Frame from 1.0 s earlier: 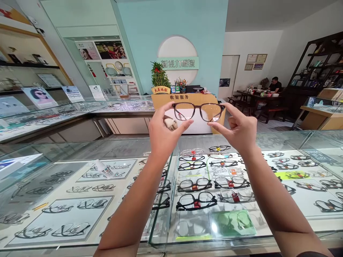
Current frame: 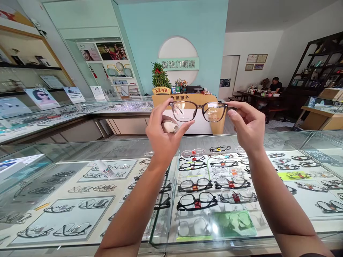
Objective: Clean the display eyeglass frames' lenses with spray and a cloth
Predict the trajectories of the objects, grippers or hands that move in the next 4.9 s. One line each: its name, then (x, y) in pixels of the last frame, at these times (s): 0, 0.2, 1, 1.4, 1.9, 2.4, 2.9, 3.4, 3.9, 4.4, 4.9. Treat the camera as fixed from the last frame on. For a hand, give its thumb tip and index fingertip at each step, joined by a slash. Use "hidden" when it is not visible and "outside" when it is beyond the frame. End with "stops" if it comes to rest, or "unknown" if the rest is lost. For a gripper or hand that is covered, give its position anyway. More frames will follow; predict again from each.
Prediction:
dark brown thin-rimmed eyeglasses: (199, 111) (201, 112) (204, 115) (203, 114) (199, 114) (204, 115) (206, 118) (211, 124) (212, 128) (209, 123) (201, 124)
beige cleaning cloth: (169, 126) (171, 127) (174, 130) (172, 129) (171, 127) (178, 127) (178, 127) (186, 132) (185, 131) (190, 133) (186, 130)
left hand: (193, 122)/(172, 101) (194, 122)/(172, 101) (197, 126)/(173, 104) (195, 124)/(172, 102) (194, 122)/(174, 102) (198, 123)/(186, 108) (200, 125)/(186, 111) (207, 134)/(195, 109) (208, 131)/(198, 109) (208, 127)/(202, 129) (204, 127)/(199, 131)
right hand: (229, 111)/(225, 107) (232, 109)/(227, 108) (232, 107)/(228, 114) (233, 107)/(229, 115) (227, 109)/(224, 112) (229, 108)/(232, 131) (227, 109)/(225, 113) (212, 125)/(210, 124) (215, 127)/(212, 131) (209, 124)/(206, 127) (202, 133)/(198, 133)

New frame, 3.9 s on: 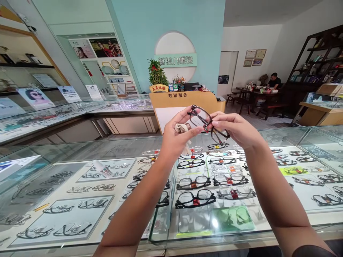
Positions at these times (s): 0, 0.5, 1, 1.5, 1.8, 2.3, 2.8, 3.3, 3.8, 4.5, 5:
dark brown thin-rimmed eyeglasses: (209, 126) (205, 120) (198, 121) (195, 165) (195, 171) (196, 171) (193, 172) stops
black thick-rimmed eyeglasses: (191, 164) (191, 164) (191, 164) (191, 164) (191, 164) (191, 164) (197, 161) (195, 161) (201, 143) (193, 118) (195, 117)
beige cleaning cloth: (181, 129) (186, 131) (182, 128) (196, 156) hidden hidden hidden hidden (191, 139) (177, 130) (178, 131)
left hand: (204, 129)/(194, 107) (204, 125)/(199, 127) (201, 125)/(196, 129) (195, 164)/(194, 162) (196, 175)/(194, 167) (195, 177)/(193, 168) (190, 162)/(191, 158) (191, 164)/(191, 159) (200, 143)/(199, 145) (194, 121)/(191, 122) (195, 121)/(191, 122)
right hand: (211, 124)/(208, 129) (206, 122)/(203, 125) (198, 131)/(195, 131) (206, 127)/(217, 139) (210, 128)/(218, 140) (209, 128)/(219, 140) (208, 130)/(220, 142) (207, 129)/(221, 143) (207, 126)/(216, 137) (206, 120)/(208, 131) (199, 129)/(200, 132)

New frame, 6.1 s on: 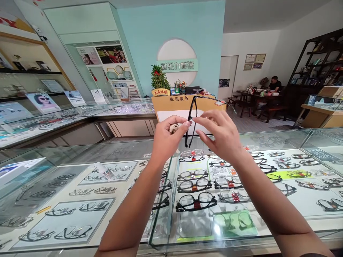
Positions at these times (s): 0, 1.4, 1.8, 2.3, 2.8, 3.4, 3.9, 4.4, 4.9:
black thick-rimmed eyeglasses: (191, 122) (201, 123) (200, 138) (222, 148) (221, 148) (218, 148) (219, 146) (213, 152) (198, 161)
beige cleaning cloth: (174, 128) (182, 136) (118, 229) (100, 242) (111, 237) (99, 217) stops
small white spray bottle: (105, 171) (105, 171) (105, 171) (105, 171) (105, 171) (105, 171) (107, 157) (180, 160) (183, 164)
left hand: (190, 123)/(188, 127) (199, 128)/(199, 128) (156, 166)/(152, 157) (119, 196)/(115, 198) (114, 196)/(110, 194) (101, 187)/(87, 186) (120, 156)/(114, 157) (177, 150)/(185, 158) (180, 155)/(190, 167)
right hand: (201, 129)/(194, 121) (193, 139)/(194, 135) (195, 154)/(193, 141) (215, 156)/(215, 144) (215, 156)/(215, 144) (212, 159)/(211, 148) (215, 154)/(212, 146) (214, 160)/(204, 155) (201, 171)/(191, 169)

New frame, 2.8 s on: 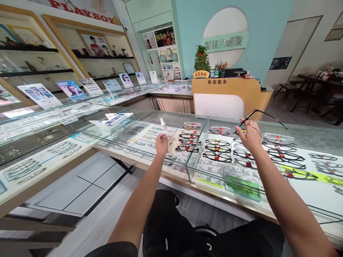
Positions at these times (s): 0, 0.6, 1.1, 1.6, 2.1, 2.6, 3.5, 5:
black thick-rimmed eyeglasses: (244, 123) (242, 122) (243, 121) (236, 121) (222, 125) (219, 127) (230, 123) (232, 124)
beige cleaning cloth: (171, 145) (168, 135) stops
small white spray bottle: (163, 126) (163, 126) (165, 114) (210, 122) (211, 125) (213, 127) (217, 130) (159, 123)
left hand: (168, 136)/(165, 135) (161, 131)/(155, 128) (171, 115)/(168, 116) (210, 114)/(213, 122) (210, 118)/(215, 129) unknown
right hand: (237, 127)/(240, 120) (234, 129)/(235, 122) (237, 125)/(236, 121) (234, 125)/(228, 123) (223, 131)/(216, 130) (219, 133)/(213, 133) (230, 125)/(222, 123) (232, 126)/(224, 125)

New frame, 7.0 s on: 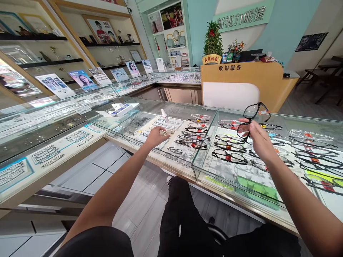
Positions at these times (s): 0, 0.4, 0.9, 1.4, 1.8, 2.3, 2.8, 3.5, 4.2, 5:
black thick-rimmed eyeglasses: (250, 121) (250, 121) (254, 119) (263, 114) (248, 119) (243, 120) (244, 120) (241, 121) (237, 121) (235, 125)
beige cleaning cloth: (165, 134) (162, 136) (191, 114) (232, 116) (230, 114) (232, 114) (231, 114) (233, 115) (231, 122) (237, 118)
left hand: (169, 134)/(165, 132) (162, 133)/(161, 130) (196, 109)/(192, 110) (231, 106)/(227, 106) (230, 110)/(224, 109) (233, 109)/(224, 113) (234, 115)/(223, 109) (233, 111)/(232, 116) (239, 113)/(231, 116) (236, 115)/(232, 120)
right hand: (251, 123)/(238, 121) (251, 123)/(238, 121) (254, 120)/(242, 119) (264, 114)/(249, 114) (250, 120)/(236, 120) (245, 123)/(233, 123) (245, 123)/(233, 124) (240, 126)/(230, 126) (235, 131)/(229, 138) (235, 131)/(225, 135)

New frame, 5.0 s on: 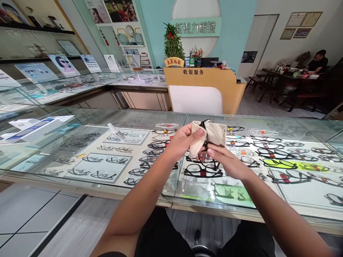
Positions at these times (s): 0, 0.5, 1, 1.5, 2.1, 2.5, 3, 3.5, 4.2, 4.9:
black thick-rimmed eyeglasses: (205, 141) (207, 142) (212, 141) (233, 90) (234, 99) (228, 98) (233, 98) (229, 99) (230, 98) (230, 93)
beige cleaning cloth: (206, 136) (208, 135) (211, 132) (229, 74) (221, 89) (221, 89) (219, 91) (220, 92) (222, 93) (222, 82)
left hand: (205, 130)/(202, 134) (208, 138)/(207, 133) (213, 144)/(208, 133) (236, 58)/(220, 75) (219, 83)/(215, 92) (229, 95)/(219, 86) (219, 85)/(217, 92) (227, 101)/(224, 86) (232, 77)/(221, 95) (225, 90)/(219, 83)
right hand: (207, 150)/(196, 154) (209, 148)/(196, 154) (213, 144)/(202, 154) (230, 95)/(215, 115) (232, 96)/(225, 114) (226, 100)/(221, 115) (232, 94)/(226, 113) (226, 98)/(218, 117) (227, 99)/(217, 119) (229, 90)/(219, 109)

